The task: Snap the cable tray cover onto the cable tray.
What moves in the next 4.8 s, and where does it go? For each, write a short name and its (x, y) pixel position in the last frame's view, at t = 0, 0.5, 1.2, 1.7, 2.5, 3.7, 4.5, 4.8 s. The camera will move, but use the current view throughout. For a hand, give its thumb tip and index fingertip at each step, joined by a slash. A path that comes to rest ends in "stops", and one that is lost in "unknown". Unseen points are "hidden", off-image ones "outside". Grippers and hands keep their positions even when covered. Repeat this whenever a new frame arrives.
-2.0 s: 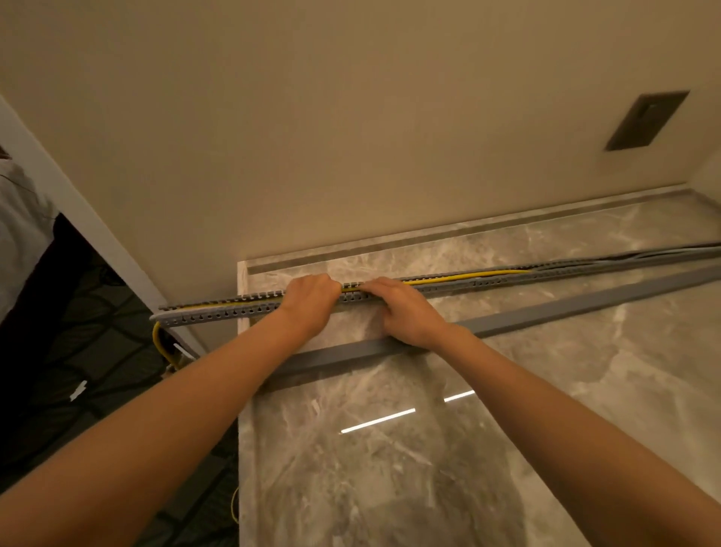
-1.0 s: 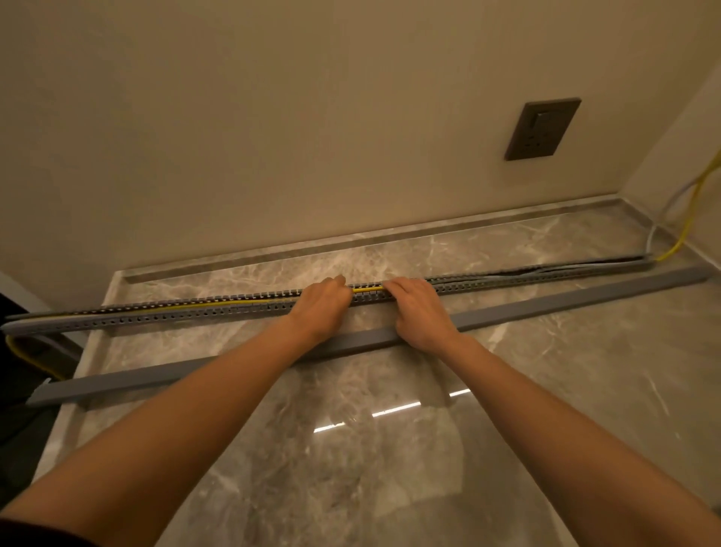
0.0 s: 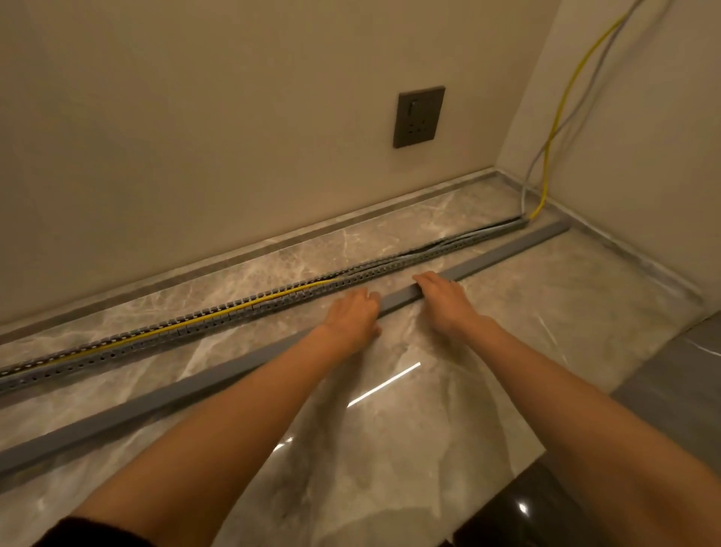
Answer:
gray slotted cable tray: (276, 303) (276, 303) (276, 303) (310, 303) (276, 302) (321, 291) (306, 295) (292, 299)
gray cable tray cover: (282, 348) (317, 329) (345, 301) (377, 287) (402, 266) (404, 272) (390, 276) (376, 279)
left hand: (381, 325)/(372, 300) (425, 285)/(412, 269) (437, 260)/(431, 246) (498, 235)/(488, 223) (508, 225)/(498, 222) (507, 231)/(495, 229) (488, 248)/(474, 240) (471, 254)/(457, 245)
right hand: (426, 302)/(415, 276) (477, 273)/(466, 251) (521, 235)/(510, 232) (518, 227)/(504, 222) (526, 231)/(528, 218) (523, 237)/(513, 227) (517, 238)/(511, 227) (484, 249)/(477, 236)

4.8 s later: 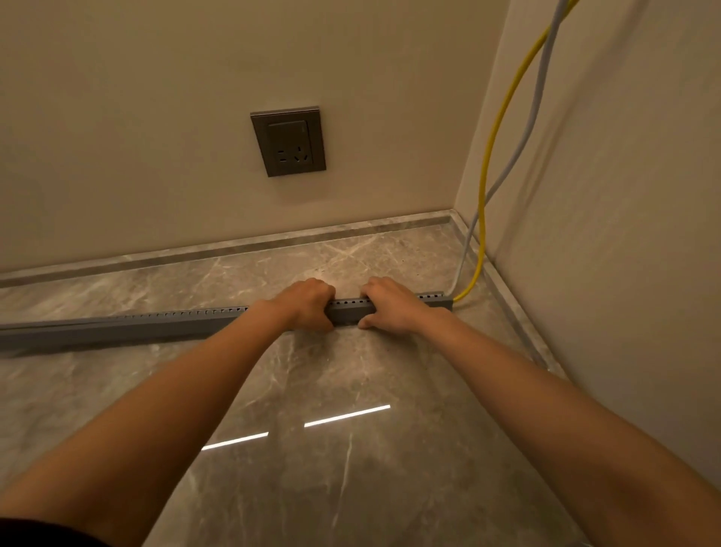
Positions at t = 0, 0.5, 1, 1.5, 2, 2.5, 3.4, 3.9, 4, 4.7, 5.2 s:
gray slotted cable tray: (208, 312) (223, 308) (220, 308) (177, 311) (166, 313) (134, 316) (198, 308) (193, 310) (192, 311) (176, 312) (167, 312)
gray cable tray cover: (203, 327) (223, 323) (213, 323) (155, 328) (161, 328) (112, 331) (193, 323) (180, 325) (180, 326) (160, 327) (151, 327)
left hand: (333, 322)/(330, 305) (353, 311)/(352, 295) (341, 308)/(334, 296) (286, 321)/(285, 304) (277, 314)/(278, 300) (225, 321)/(222, 307) (179, 328)/(181, 307) (163, 324)/(170, 307) (162, 324)/(170, 309) (144, 328)/(145, 314) (136, 328)/(135, 317)
right hand: (355, 320)/(362, 300) (374, 312)/(378, 295) (370, 311)/(377, 297) (314, 317)/(322, 297) (293, 318)/(303, 302) (257, 321)/(266, 303) (220, 323)/(234, 308) (187, 324)/(205, 305) (186, 324)/(204, 308) (166, 327)/(177, 309) (164, 323)/(173, 316)

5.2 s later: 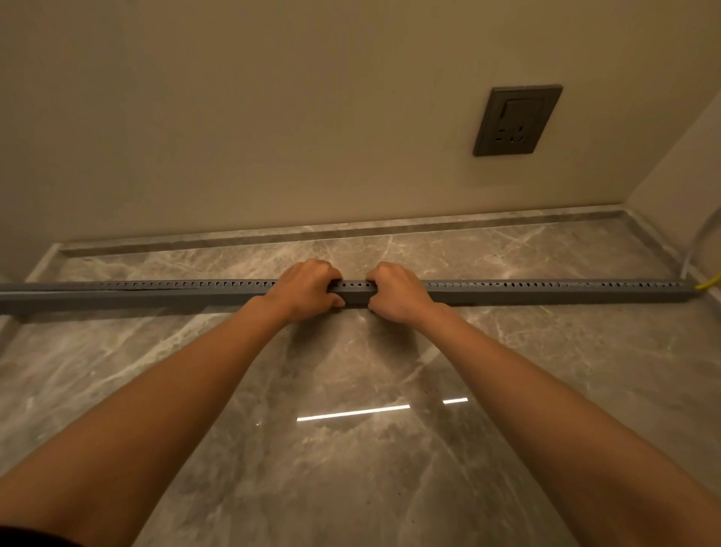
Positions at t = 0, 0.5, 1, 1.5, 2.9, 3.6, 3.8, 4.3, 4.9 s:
gray slotted cable tray: (354, 285) (318, 283) (315, 283) (339, 284) (281, 287) (265, 286) (264, 286) (258, 285) (240, 285)
gray cable tray cover: (354, 299) (317, 298) (315, 296) (347, 297) (280, 300) (263, 301) (263, 300) (257, 301) (239, 299)
left hand: (343, 298)/(335, 287) (300, 293)/(293, 281) (300, 293)/(294, 279) (251, 295)/(243, 286) (173, 304)/(167, 289) (161, 300)/(160, 285) (161, 297)/(158, 287) (119, 304)/(117, 293) (113, 297)/(111, 291)
right hand: (370, 295)/(370, 290) (323, 296)/(329, 277) (327, 297)/(330, 284) (270, 301)/(278, 285) (191, 302)/(202, 284) (175, 303)/(190, 284) (174, 302)/(190, 290) (154, 305)/(173, 293) (124, 302)/(141, 293)

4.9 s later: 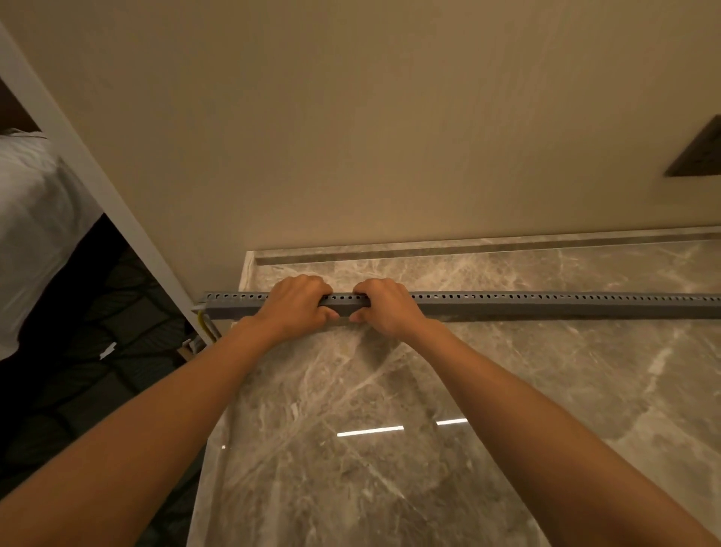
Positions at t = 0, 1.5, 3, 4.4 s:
gray slotted cable tray: (473, 297) (496, 312) (568, 292) (584, 252)
gray cable tray cover: (473, 310) (498, 299) (568, 282) (582, 244)
left hand: (338, 306)/(326, 300) (327, 294)/(336, 285) (628, 277)/(623, 265) (593, 291)/(603, 265)
right hand: (350, 311)/(356, 302) (429, 303)/(416, 285) outside outside

